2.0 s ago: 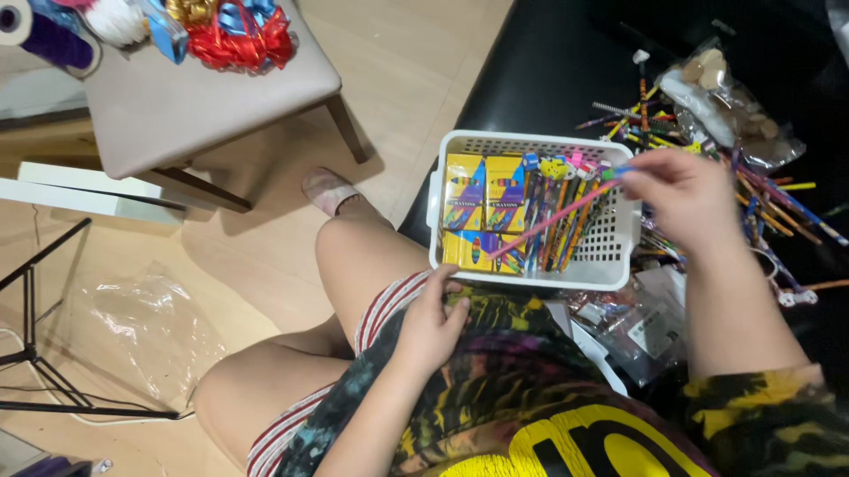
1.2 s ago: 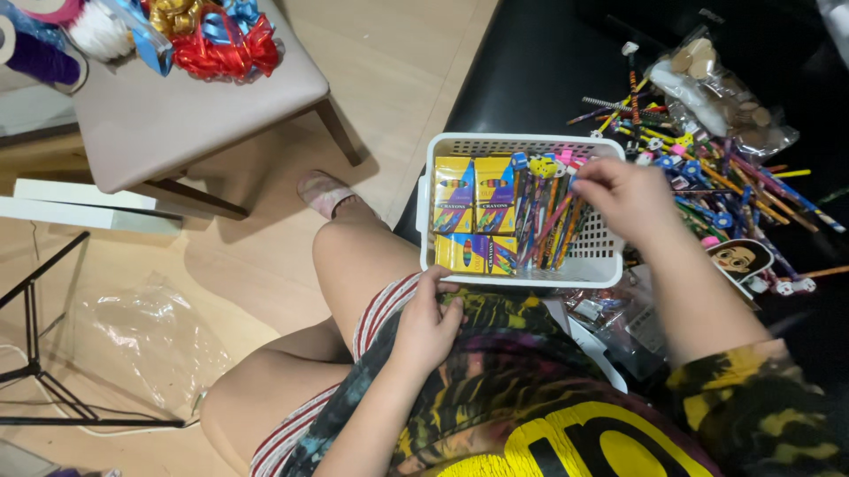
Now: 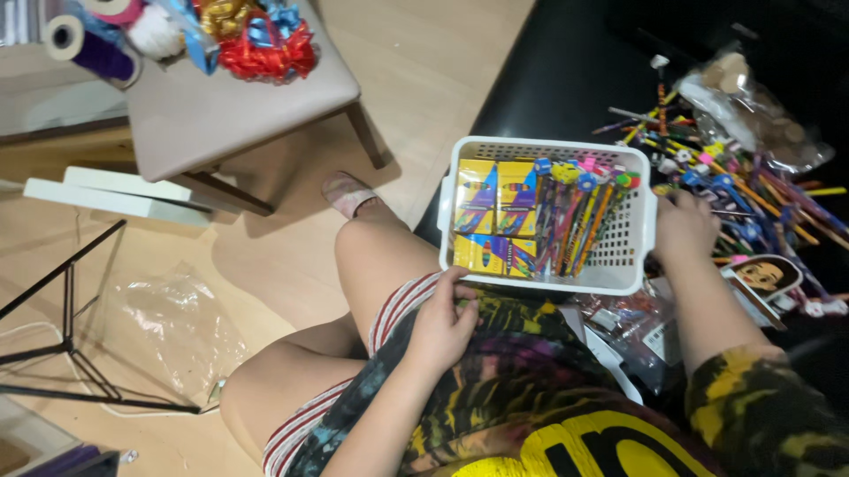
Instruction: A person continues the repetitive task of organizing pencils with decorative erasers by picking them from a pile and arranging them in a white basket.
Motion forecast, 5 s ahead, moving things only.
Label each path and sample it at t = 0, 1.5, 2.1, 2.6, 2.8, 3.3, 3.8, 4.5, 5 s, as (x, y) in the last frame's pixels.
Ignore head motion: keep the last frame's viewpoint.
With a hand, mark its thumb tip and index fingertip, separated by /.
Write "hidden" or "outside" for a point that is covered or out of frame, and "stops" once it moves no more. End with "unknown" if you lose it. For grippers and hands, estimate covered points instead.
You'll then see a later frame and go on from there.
left hand: (473, 312)/(470, 282) (476, 313)/(469, 280) (473, 313)/(468, 282) (476, 312)/(469, 282) (477, 314)/(470, 282) (476, 318)/(473, 284) (483, 318)/(476, 284) (545, 200)/(526, 174) (556, 229)/(545, 167)
right hand: (655, 219)/(659, 205) (625, 218)/(593, 217) (623, 185)/(630, 146) (581, 244)/(606, 214) (565, 223)/(608, 217) (547, 220)/(608, 205) (544, 219)/(557, 209) (536, 238)/(543, 216) (539, 234)/(553, 205)

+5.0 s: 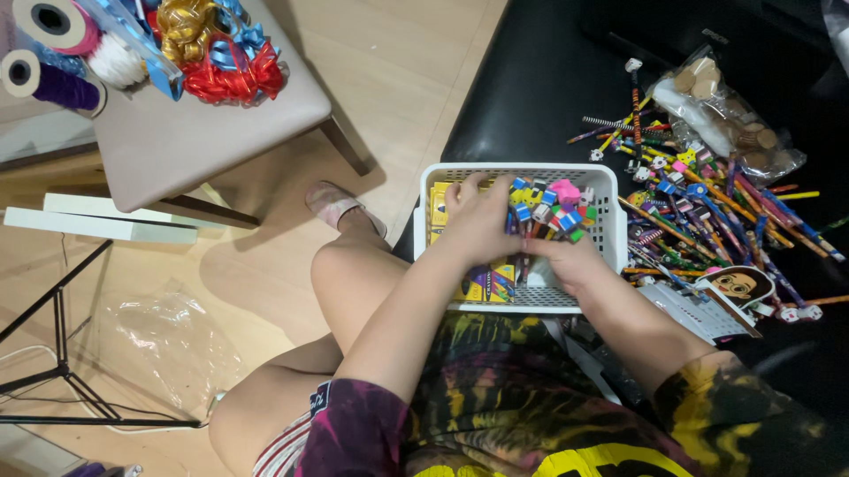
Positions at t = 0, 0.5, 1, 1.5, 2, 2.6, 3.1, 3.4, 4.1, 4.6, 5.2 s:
bunch of pencils with decorative erasers: (544, 223) (551, 200) (557, 193) (555, 192) (552, 195) (554, 191) (546, 190) (548, 191) (551, 186) stops
left hand: (525, 252)/(513, 189) (516, 227)/(517, 170) (527, 225)/(524, 150) (512, 221)/(496, 182) (507, 215)/(506, 194) (515, 196)/(516, 179) (522, 232)/(489, 203) (511, 213)/(505, 196) (518, 208)/(513, 168) (548, 231)/(535, 144) (553, 211)/(528, 142)
right hand: (511, 254)/(526, 223) (521, 230)/(537, 202) (523, 216)/(539, 198) (524, 208)/(537, 213) (528, 220)/(537, 231) (532, 218)/(534, 222) (525, 204)/(533, 228) (529, 223)/(535, 233) (522, 216)/(543, 204) (515, 203)/(522, 182) (532, 220)/(539, 215)

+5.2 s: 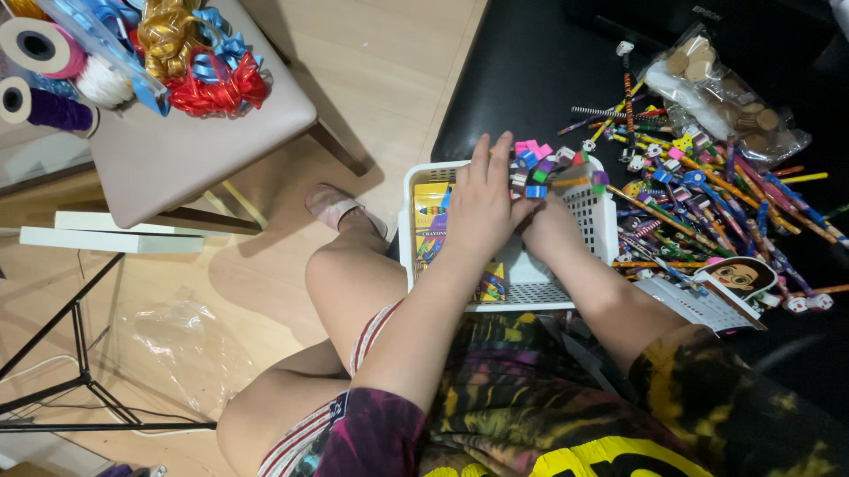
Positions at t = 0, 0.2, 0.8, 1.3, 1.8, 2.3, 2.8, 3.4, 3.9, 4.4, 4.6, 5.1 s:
bunch of pencils with decorative erasers: (541, 180) (542, 179) (536, 181) (534, 188) (531, 184) (533, 184) (530, 186) (521, 195) (520, 197) (520, 186) (519, 188) (528, 185)
left hand: (540, 208)/(507, 140) (533, 216)/(498, 140) (496, 208)/(497, 161) (480, 217)/(485, 165) (480, 226)/(478, 191) (519, 259)/(512, 251) (523, 269)/(516, 244) (534, 281)/(515, 251) (487, 320)/(489, 300) (478, 351)/(488, 338) stops
right hand: (522, 217)/(529, 211) (530, 222)/(534, 227) (511, 226)/(520, 231) (526, 250)/(543, 246) (509, 228)/(534, 224) (535, 230)/(545, 206) (562, 190)/(605, 176) (585, 185)/(603, 154) (613, 188)/(619, 182) (515, 239)/(528, 236) (514, 242)/(531, 236) (508, 220)/(535, 221)

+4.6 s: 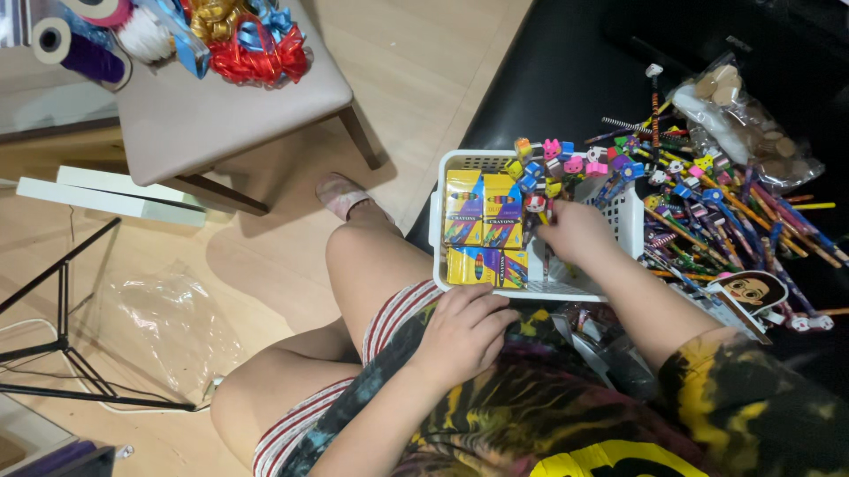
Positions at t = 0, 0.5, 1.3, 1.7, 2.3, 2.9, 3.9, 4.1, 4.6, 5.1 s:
bunch of pencils with decorative erasers: (552, 186) (561, 183) (568, 182) (560, 186) (562, 186) (569, 187) (588, 178) (582, 180) (569, 192) (558, 182)
left hand: (505, 332)/(517, 321) (510, 328)/(519, 316) (540, 179)/(513, 141) (535, 176)/(518, 143) (536, 176)/(521, 146) (536, 177)/(524, 155) (593, 156)/(607, 129) (584, 164)/(591, 140) (570, 231)/(595, 148) (571, 222)/(573, 152)
right hand: (539, 238)/(554, 235) (536, 216)/(561, 220) (584, 190)/(595, 188) (607, 168)/(616, 167) (610, 181)/(616, 192) (524, 232)/(561, 213) (558, 202)/(572, 177) (558, 200)/(571, 177) (588, 235)/(598, 217) (587, 248)/(595, 231)

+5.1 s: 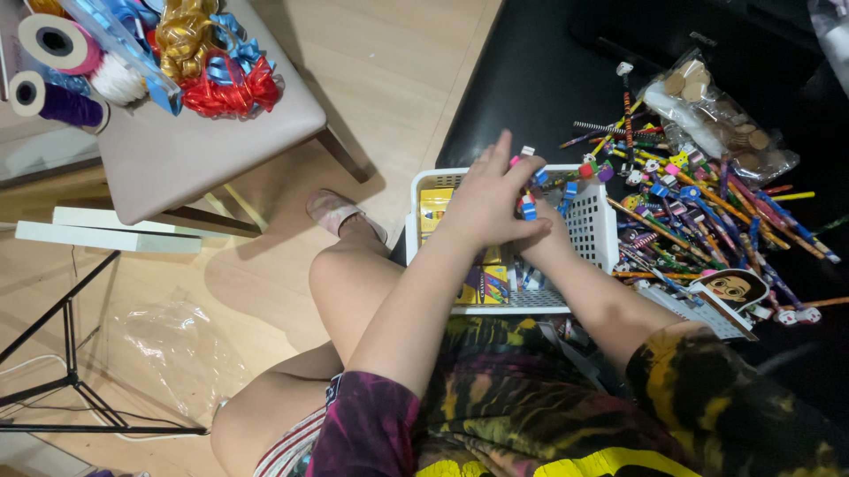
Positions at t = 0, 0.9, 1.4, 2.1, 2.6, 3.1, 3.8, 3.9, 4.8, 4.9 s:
bunch of pencils with decorative erasers: (536, 196) (552, 206) (550, 203) (582, 232) (475, 308) (417, 359) (410, 374) (419, 372) (436, 402) (437, 401)
left hand: (548, 239)/(545, 170) (571, 258)/(558, 181) (509, 237)/(487, 193) (560, 328)/(520, 251) (479, 368)/(464, 338) (432, 430)/(436, 359) (435, 445)/(424, 358) (425, 456)/(422, 364) (441, 443)/(438, 382) (438, 439)/(434, 380)
right hand: (574, 255)/(581, 238) (522, 216)/(528, 197) (513, 219)/(523, 199) (535, 260)/(549, 232) (440, 352)/(440, 325) (424, 389)/(410, 304) (500, 437)/(407, 284) (518, 400)/(418, 258) (501, 389)/(460, 359) (465, 399)/(436, 349)

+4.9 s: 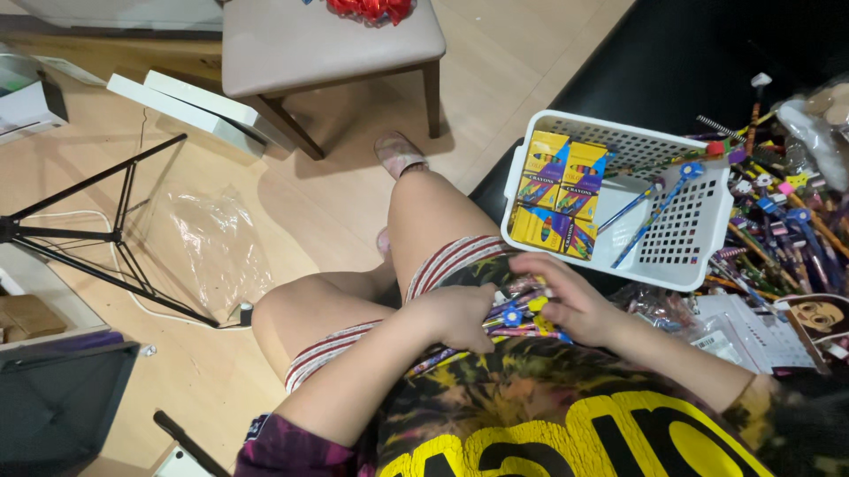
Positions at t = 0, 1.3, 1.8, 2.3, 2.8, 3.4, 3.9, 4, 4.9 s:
bunch of pencils with decorative erasers: (501, 322) (525, 275) (511, 227) (459, 240) (458, 255) (450, 256) (481, 292) (486, 296) (546, 270)
left hand: (491, 358)/(492, 310) (531, 335)/(534, 259) (543, 292)/(528, 275) (508, 279)/(490, 258) (491, 268)/(495, 255) (495, 273)/(488, 265) (503, 342)/(498, 242) (516, 327)/(515, 269) (542, 295)/(522, 268)
right hand: (544, 318)/(515, 274) (551, 307)/(534, 246) (649, 250)/(596, 147) (503, 313)/(516, 322) (489, 302)/(491, 275) (514, 286)/(512, 287) (487, 329)/(461, 279) (481, 330)/(461, 281) (501, 325)/(583, 213)

